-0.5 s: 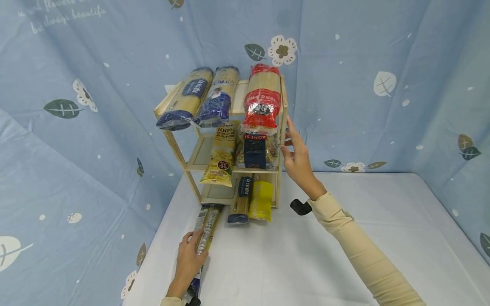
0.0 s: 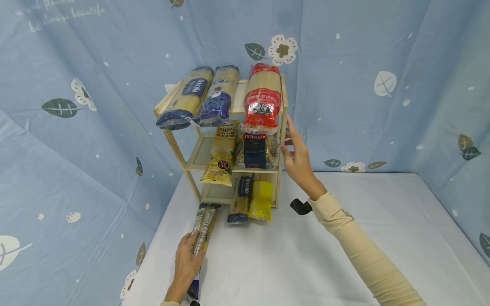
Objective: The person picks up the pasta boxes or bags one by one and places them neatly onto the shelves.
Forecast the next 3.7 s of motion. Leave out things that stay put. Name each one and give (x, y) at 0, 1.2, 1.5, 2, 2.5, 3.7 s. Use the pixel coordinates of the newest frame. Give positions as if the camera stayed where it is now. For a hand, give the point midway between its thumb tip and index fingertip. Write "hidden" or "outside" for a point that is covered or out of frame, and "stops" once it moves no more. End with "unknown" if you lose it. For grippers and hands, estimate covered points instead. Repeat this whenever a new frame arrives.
long spaghetti bag with dark blue end: (200, 245) (209, 218) (211, 214) (214, 203) (218, 199) (224, 198)
left hand: (197, 242) (208, 213) (211, 204) (215, 191) (218, 182) (219, 182)

